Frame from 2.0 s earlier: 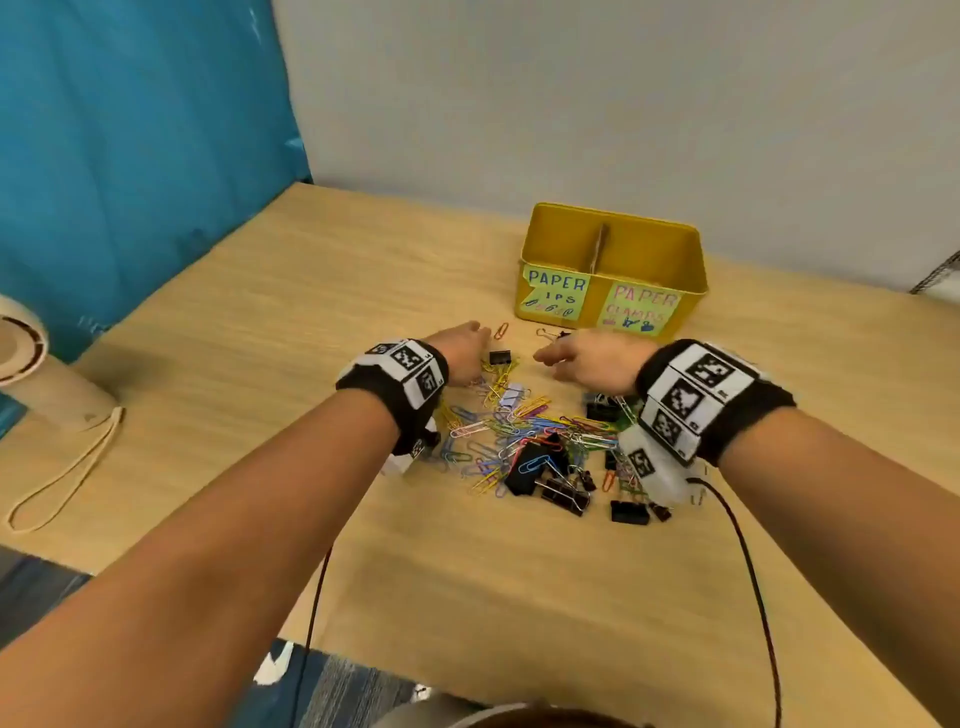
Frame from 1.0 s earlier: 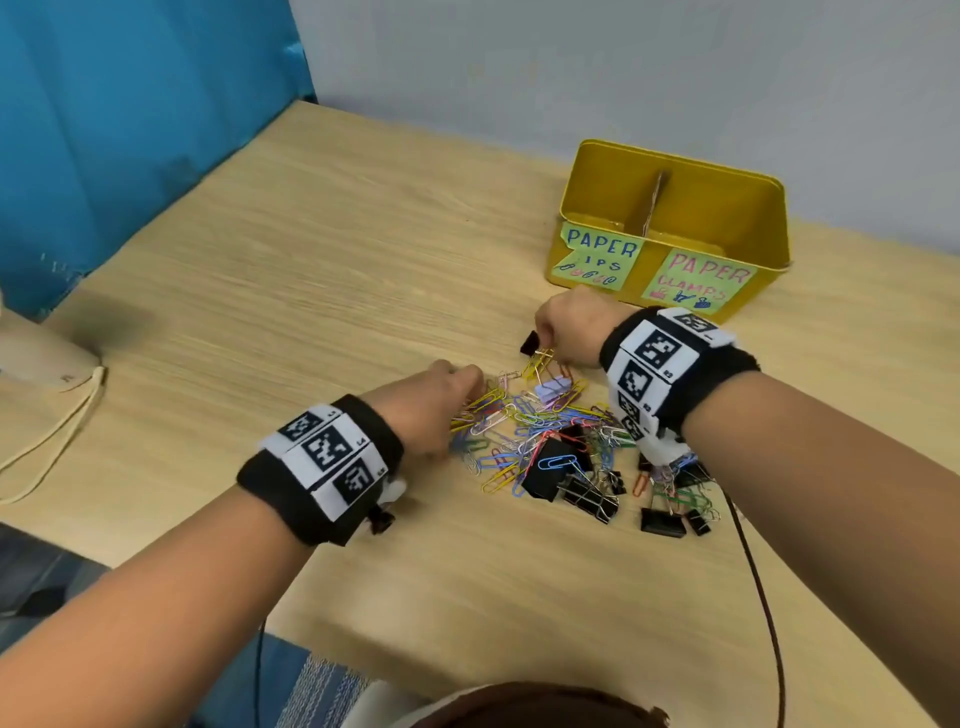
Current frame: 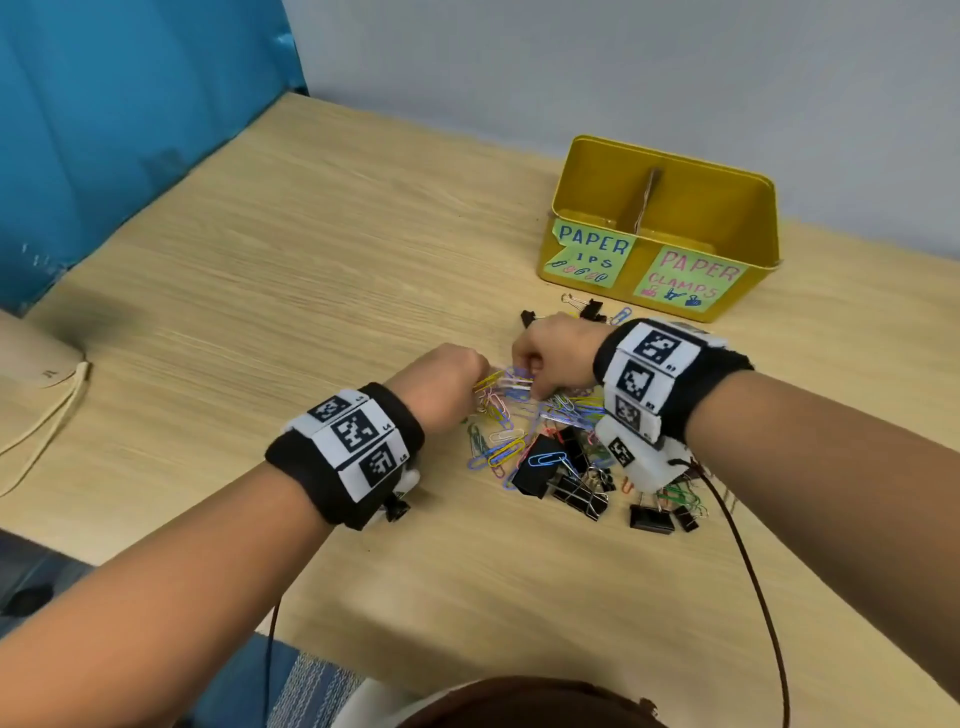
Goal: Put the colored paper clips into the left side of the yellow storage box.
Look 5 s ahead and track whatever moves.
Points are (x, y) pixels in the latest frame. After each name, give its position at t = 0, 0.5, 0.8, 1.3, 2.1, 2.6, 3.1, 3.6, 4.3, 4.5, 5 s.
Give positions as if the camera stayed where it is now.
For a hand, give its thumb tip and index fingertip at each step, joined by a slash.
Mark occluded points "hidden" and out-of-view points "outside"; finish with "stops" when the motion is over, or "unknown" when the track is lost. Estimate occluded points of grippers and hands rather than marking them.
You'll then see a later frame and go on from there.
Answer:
tangled bunch of paper clips: (507, 384) (642, 144) (642, 116) (583, 241) hidden hidden hidden hidden hidden hidden hidden
light blue binder clip: (595, 344) (595, 344) (595, 344) (595, 344) (595, 344) (595, 344) (533, 328) (504, 291) stops
black binder clip: hidden hidden hidden hidden hidden hidden hidden (571, 447) (571, 447) (571, 447) (595, 445)
small black binder clip: (528, 318) (528, 318) (528, 318) (528, 318) hidden hidden hidden hidden (489, 325) stops
left hand: (478, 390)/(479, 388) (594, 172)/(596, 167) (617, 140)/(608, 143) (545, 278)/(531, 264) (526, 384)/(527, 361) (503, 365)/(510, 340) (497, 345)/(519, 286) (537, 352)/(567, 297) (496, 402)/(523, 362) (537, 479)/(552, 413) (567, 449)/(546, 459)
right hand: (533, 392)/(522, 380) (628, 129)/(644, 101) (643, 85)/(663, 61) (597, 236)/(604, 245) (575, 321)/(586, 315) (589, 355)/(576, 348) (576, 294)/(563, 302) (631, 310)/(597, 302) (625, 344)/(592, 339) (592, 388)/(567, 386) (598, 410)/(605, 432)

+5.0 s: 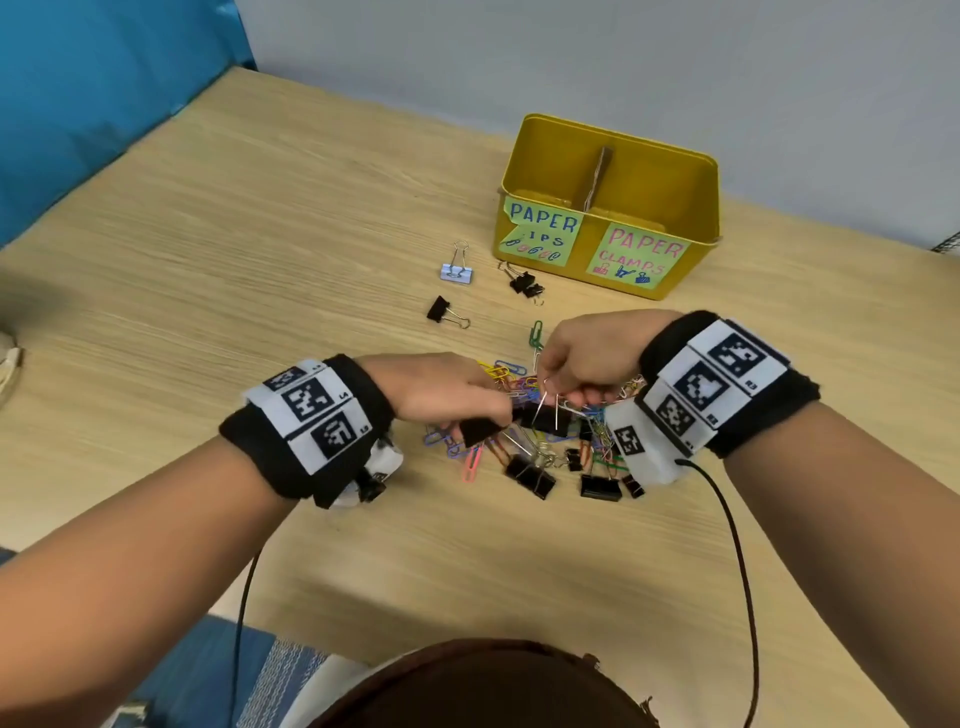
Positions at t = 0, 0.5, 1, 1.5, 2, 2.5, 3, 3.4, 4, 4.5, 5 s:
pile of colored paper clips: (513, 405) (513, 405) (513, 405) (458, 432) (504, 429) (561, 433) (522, 443) stops
large black binder clip: (482, 428) (478, 294) (470, 280) stops
black binder clip: (547, 419) (521, 278) (502, 285) stops
wide black binder clip: (530, 476) (530, 476) (530, 476) (366, 341) (373, 322) stops
black binder clip: hidden hidden hidden hidden hidden (577, 381) (573, 359) (558, 348) (525, 374) (545, 327) (532, 317)
left hand: (515, 421)/(499, 433) (502, 257)/(496, 289) (490, 451)/(483, 427) (374, 334)/(383, 333) (453, 392)/(470, 373) (540, 447)/(551, 418) (477, 396)/(501, 330) (531, 399)/(550, 335) (492, 363)/(503, 351) (490, 346)/(494, 323) (490, 356)/(514, 350)
right hand: (549, 384)/(554, 405) (551, 289)/(545, 284) (503, 378)/(477, 360) (477, 406)/(411, 408) (546, 396)/(506, 367) (605, 342)/(576, 338) (591, 344)/(558, 341) (585, 341)/(544, 334) (547, 355)/(521, 344) (541, 329)/(536, 313) (562, 371)/(523, 385)

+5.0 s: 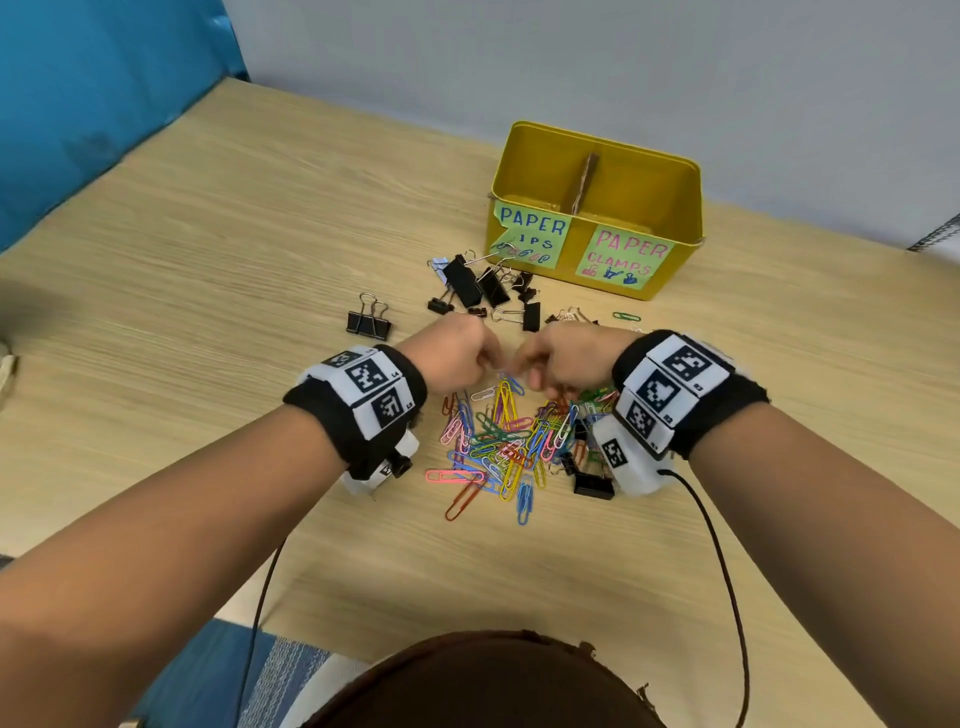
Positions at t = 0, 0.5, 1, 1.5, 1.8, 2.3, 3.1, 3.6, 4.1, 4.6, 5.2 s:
pile of colored paper clips: (507, 440) (507, 440) (507, 440) (507, 440) (507, 440) (558, 452) (531, 464) (543, 457) (557, 427) (557, 427) (542, 437)
medium black binder clip: (593, 485) (593, 485) (593, 485) (593, 485) (593, 485) (593, 485) (593, 485) (593, 485) (620, 520) (652, 540) (752, 605)
small black binder clip: hidden (589, 329) (590, 358) (574, 346) hidden hidden hidden hidden (545, 367) stops
small black binder clip: hidden hidden hidden hidden hidden hidden (565, 478) (565, 478) (565, 493) (564, 508) (640, 541)
left hand: (483, 356)/(506, 351) (542, 372)/(573, 324) (545, 345)/(558, 284) (563, 381)/(575, 387) (558, 364)/(602, 354) (585, 420)/(608, 392) (564, 389)/(556, 393) (568, 440)/(548, 416) (623, 514)/(618, 495) (534, 470)/(548, 457) (467, 501)/(514, 421)
right hand: (554, 370)/(516, 385) (612, 312)/(576, 284) (616, 348)/(573, 347) (648, 338)/(623, 318) (656, 344)/(620, 332) (626, 430)/(636, 417) (556, 425)/(585, 409) (687, 391)/(661, 398) (674, 473)/(662, 465) (562, 494)/(582, 460) (647, 460)/(651, 459)

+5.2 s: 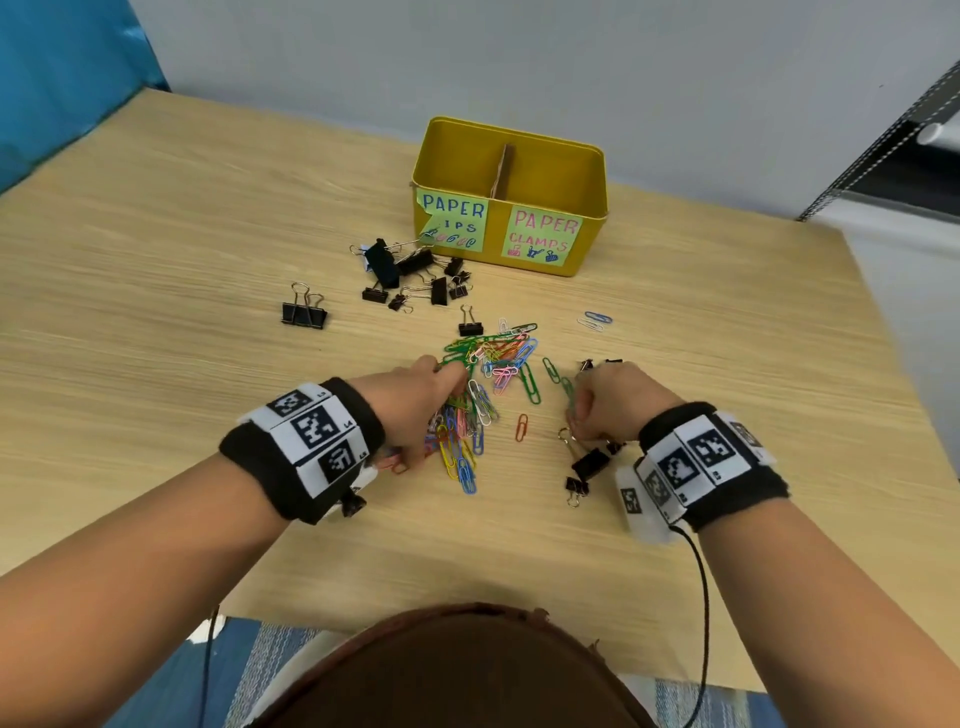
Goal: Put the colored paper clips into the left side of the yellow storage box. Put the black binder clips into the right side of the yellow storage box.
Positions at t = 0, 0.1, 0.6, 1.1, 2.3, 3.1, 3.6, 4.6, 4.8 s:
pile of colored paper clips: (473, 398) (474, 399) (482, 373) (457, 400) (473, 419) (465, 432) stops
bunch of colored paper clips: hidden hidden hidden hidden hidden (498, 162) (467, 184) hidden hidden
left hand: (411, 471)/(452, 394) (426, 460)/(464, 388) (573, 464)/(583, 402) (374, 439)/(402, 384) (459, 443)/(453, 379) (466, 164)/(474, 144) (449, 150)/(454, 120) (415, 383)/(439, 369) (432, 388)/(456, 381)
right hand: (577, 417)/(582, 418) (568, 405)/(563, 407) (623, 350)/(616, 355) (530, 334)/(516, 337) (476, 428)/(480, 371) (524, 171)/(521, 145) (484, 154)/(483, 133) (520, 324)/(473, 299) (502, 327)/(462, 309)

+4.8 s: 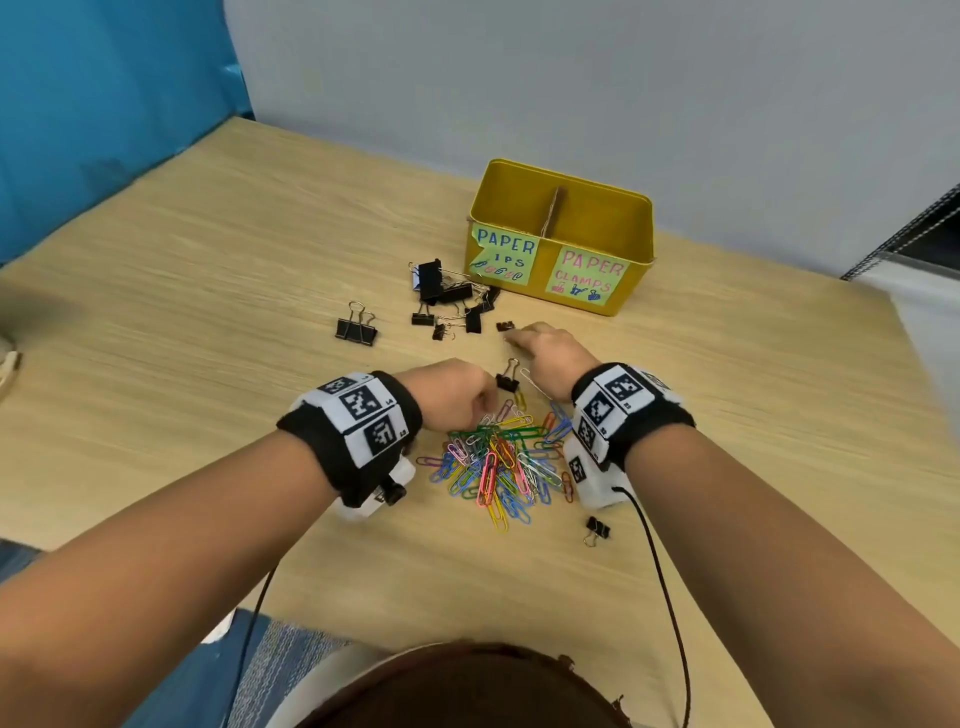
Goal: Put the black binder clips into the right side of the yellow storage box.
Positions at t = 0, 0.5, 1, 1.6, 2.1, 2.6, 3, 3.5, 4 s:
bunch of colored paper clips: hidden hidden hidden (537, 393) (540, 156) hidden hidden hidden hidden
left hand: (470, 412)/(493, 407) (463, 391)/(511, 372) (489, 484)/(504, 423) (479, 387)/(505, 380) (518, 167)/(535, 148) (508, 244)/(524, 241) (489, 430)/(518, 423) (445, 442)/(474, 417) (497, 492)/(482, 424)
right hand: (542, 359)/(504, 338) (578, 406)/(547, 397) (522, 468)/(513, 414) (547, 403)/(550, 405) (542, 159)/(548, 152) (543, 251)/(533, 259) (579, 409)/(566, 416) (560, 466)/(546, 434) (543, 491)/(541, 445)

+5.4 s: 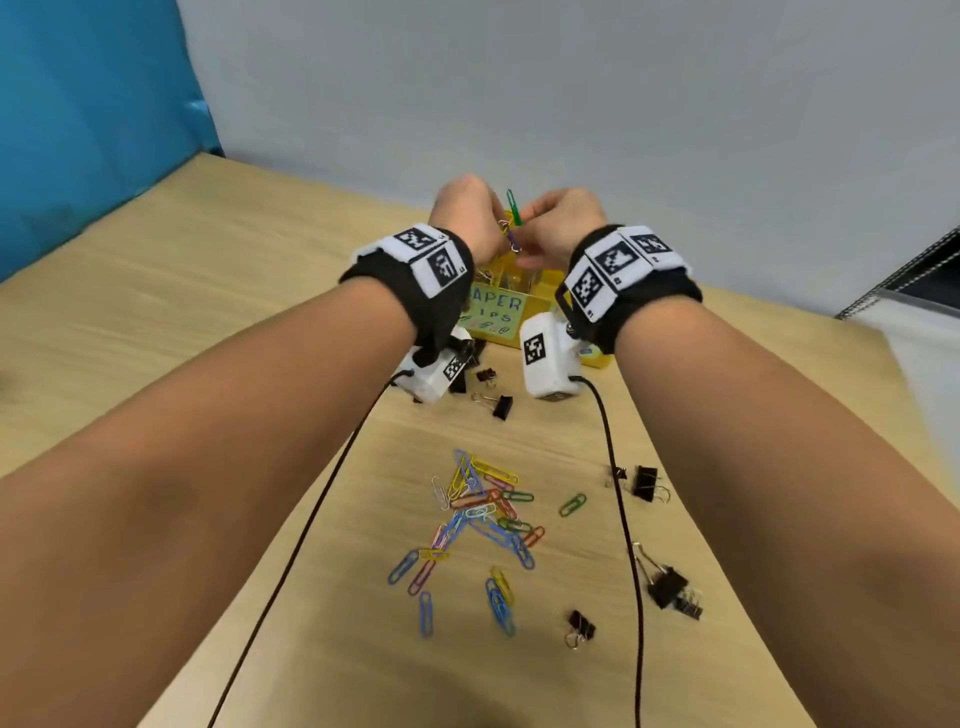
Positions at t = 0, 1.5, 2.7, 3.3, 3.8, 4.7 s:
pile of colored paper clips: (477, 522) (482, 551) (482, 568) stops
left hand: (508, 241)/(504, 228) (450, 532)/(454, 506) (503, 258)/(492, 252) (464, 504)/(492, 508) (425, 498)/(469, 458) (426, 535)/(463, 501)
right hand: (512, 236)/(518, 222) (485, 553)/(478, 504) (505, 242)/(500, 231) (528, 496)/(511, 497) (512, 419)/(477, 397) (503, 512)/(478, 505)

